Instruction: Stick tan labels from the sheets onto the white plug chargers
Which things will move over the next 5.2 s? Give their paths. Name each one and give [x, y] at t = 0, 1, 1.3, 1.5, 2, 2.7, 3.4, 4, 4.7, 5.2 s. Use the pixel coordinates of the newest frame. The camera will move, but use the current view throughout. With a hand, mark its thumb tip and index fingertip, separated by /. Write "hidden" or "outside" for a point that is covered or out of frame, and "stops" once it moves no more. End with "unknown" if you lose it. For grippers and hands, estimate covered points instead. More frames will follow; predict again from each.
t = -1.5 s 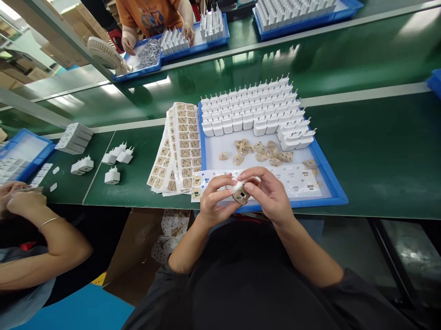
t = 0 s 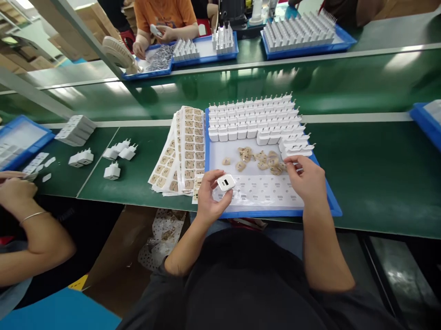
white plug charger: [225, 183] [114, 174] stops
white plug charger: [263, 138] [263, 138] [263, 138] [263, 138] [263, 138] [263, 138] [263, 138] [264, 138] [242, 188] [245, 187]
white label backing sheet: [256, 191] [256, 191] [256, 191] [254, 189] [257, 192] [268, 193] [256, 188] stops
tan label: [285, 165] [279, 164] [274, 163] hidden hidden hidden hidden hidden hidden hidden
tan label: hidden hidden hidden [199, 182] [200, 187] [203, 190] [246, 191] [321, 172] [257, 197] [251, 191]
left hand: [230, 189]/[222, 173] [123, 176]/[115, 175] [129, 172]/[122, 169] [176, 176]/[176, 175] [198, 185]/[192, 174] [202, 187]/[202, 189] [210, 159]/[209, 151] [261, 142]/[266, 135] [245, 198]/[238, 179] [249, 199]/[245, 179]
right hand: [289, 164]/[284, 162] [284, 167]/[282, 163] [277, 166]/[273, 164] [239, 176]/[235, 173] [224, 179]/[219, 178] [205, 186]/[202, 187] [254, 189]/[254, 191] [327, 172]/[324, 172] [266, 193]/[268, 194] [258, 187]/[261, 187]

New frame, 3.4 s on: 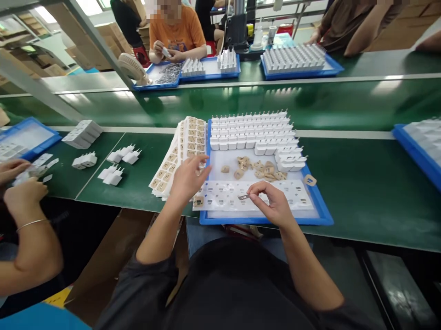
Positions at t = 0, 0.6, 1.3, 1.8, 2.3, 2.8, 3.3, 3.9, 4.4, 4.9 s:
white plug charger: [260, 148] [261, 149] [241, 194] [243, 194] [243, 195] [243, 196] [244, 195] [243, 195] [240, 191] [239, 189]
tan label: [243, 197] [313, 182] [253, 203] [248, 197] [247, 195] [247, 196] [247, 196] [244, 196] [240, 192] [245, 193]
left hand: [210, 166]/[210, 158] [259, 152]/[263, 146] [242, 203]/[236, 186] [246, 205]/[242, 185] [245, 205]/[241, 188] [245, 204]/[241, 188] [245, 204]/[241, 188] [245, 204]/[241, 189] [241, 201]/[233, 188] [243, 202]/[238, 197]
right hand: [251, 195]/[251, 198] [318, 183]/[316, 182] [261, 198]/[263, 200] [254, 193]/[257, 193] [254, 191]/[258, 191] [254, 191]/[257, 191] [253, 191]/[256, 192] [249, 191]/[253, 191] [245, 192]/[246, 185] [242, 194]/[245, 190]

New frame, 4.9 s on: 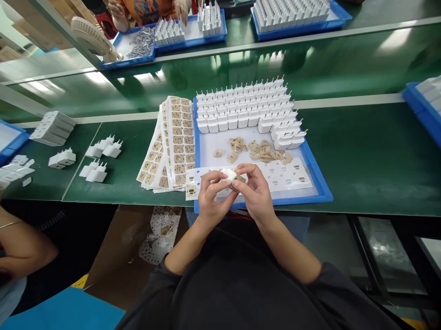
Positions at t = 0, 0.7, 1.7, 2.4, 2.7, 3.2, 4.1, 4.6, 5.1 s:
white plug charger: [229, 176] [233, 183] [108, 169] stops
tan label: [238, 179] [234, 184] [250, 153] [229, 159] hidden hidden hidden hidden hidden
tan label: [191, 192] [191, 192] [191, 192] [191, 192] [191, 192] [194, 190] [200, 192] [200, 188] [212, 174]
left hand: [237, 188]/[231, 184] [238, 193]/[228, 181] [117, 173]/[102, 173] [184, 179]/[183, 193] [185, 177]/[185, 190] [189, 177]/[189, 190] [197, 184]/[197, 191] [194, 182]/[196, 188] [190, 180]/[193, 183]
right hand: [235, 180]/[238, 175] [240, 180]/[239, 179] [254, 153]/[251, 150] [233, 166]/[229, 165] [191, 188]/[185, 187] [192, 186]/[190, 189] [197, 188]/[198, 185] [200, 184]/[197, 183] [214, 173]/[216, 171]

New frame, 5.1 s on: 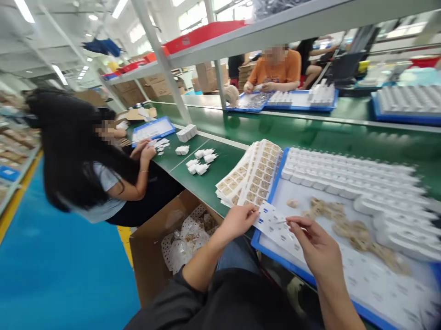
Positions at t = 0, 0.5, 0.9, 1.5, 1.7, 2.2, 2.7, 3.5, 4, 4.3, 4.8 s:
white plug charger: [287, 173] [286, 173] [292, 185] [302, 232] [304, 232] [300, 238] [300, 239] [300, 240] [299, 240] [304, 241] [301, 243]
tan label: [283, 221] [312, 236] [310, 237] [317, 253] [319, 250] [315, 243] [313, 242] [306, 243] [303, 243] [309, 243] [304, 247]
left hand: [257, 213]/[257, 217] [283, 176]/[288, 165] [292, 191]/[285, 179] [304, 245]/[295, 221] [301, 241]/[300, 224] [302, 251]/[299, 230] [302, 251]/[298, 230] [300, 252]/[301, 232] [300, 252]/[297, 232] [298, 248]/[298, 235] [297, 250]/[298, 240]
right hand: [289, 222]/[287, 220] [321, 238]/[315, 232] [320, 239]/[315, 237] [328, 250]/[322, 250] [329, 247]/[324, 248] [326, 240]/[324, 241] [324, 241]/[322, 242] [314, 237]/[316, 239] [307, 238]/[307, 232] [298, 241]/[305, 234] [309, 240]/[307, 236]

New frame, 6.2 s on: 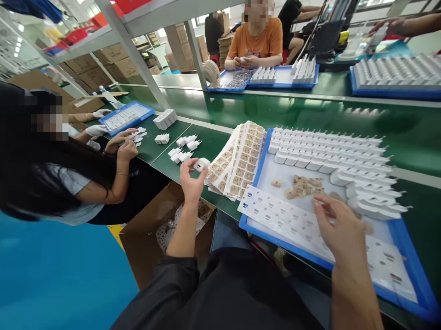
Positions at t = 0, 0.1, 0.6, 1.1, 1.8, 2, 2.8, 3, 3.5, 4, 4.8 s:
white plug charger: [201, 165] [193, 162] [191, 165] stops
white label backing sheet: [310, 231] [310, 231] [311, 231] [339, 226] [292, 217] [291, 208] [296, 218] [300, 214] [330, 228] stops
pile of tan label scraps: [305, 188] [305, 188] [305, 188] [305, 188] [305, 188] [305, 188] [325, 201] [317, 200] [327, 207] [326, 210] [323, 206]
left hand: [208, 169]/[200, 161] [197, 164]/[190, 159] [214, 175]/[210, 169] [288, 226]/[299, 198] [270, 179]/[262, 179] [269, 179]/[286, 181] [291, 212]/[299, 180] [297, 211]/[305, 179] [312, 226]/[333, 186] [322, 210]/[325, 208] [308, 203]/[321, 202]
right hand: [319, 205]/[315, 199] [318, 205]/[314, 199] [293, 212]/[293, 206] [290, 221]/[282, 219] [392, 269]/[383, 239] [391, 258]/[375, 239] [343, 229]/[346, 213] [341, 219]/[333, 205] [331, 227]/[337, 209] [353, 227]/[350, 215] [323, 214]/[318, 211]

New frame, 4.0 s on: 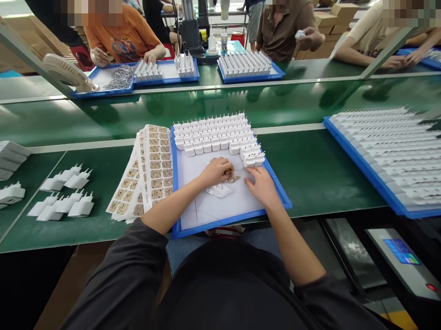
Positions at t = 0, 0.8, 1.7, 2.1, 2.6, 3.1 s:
pile of tan label scraps: [229, 175] [226, 174] [210, 174] [212, 173] [216, 172] [217, 182]
left hand: [230, 176]/[232, 173] [221, 176]/[228, 171] [206, 170]/[213, 160] [215, 176]/[212, 173] [216, 175]/[219, 167] [216, 181]/[215, 183]
right hand: [248, 177]/[245, 169] [231, 178]/[229, 178] [239, 178]/[234, 175] [241, 177]/[236, 175] [235, 174]/[231, 172] [235, 177]/[228, 177]

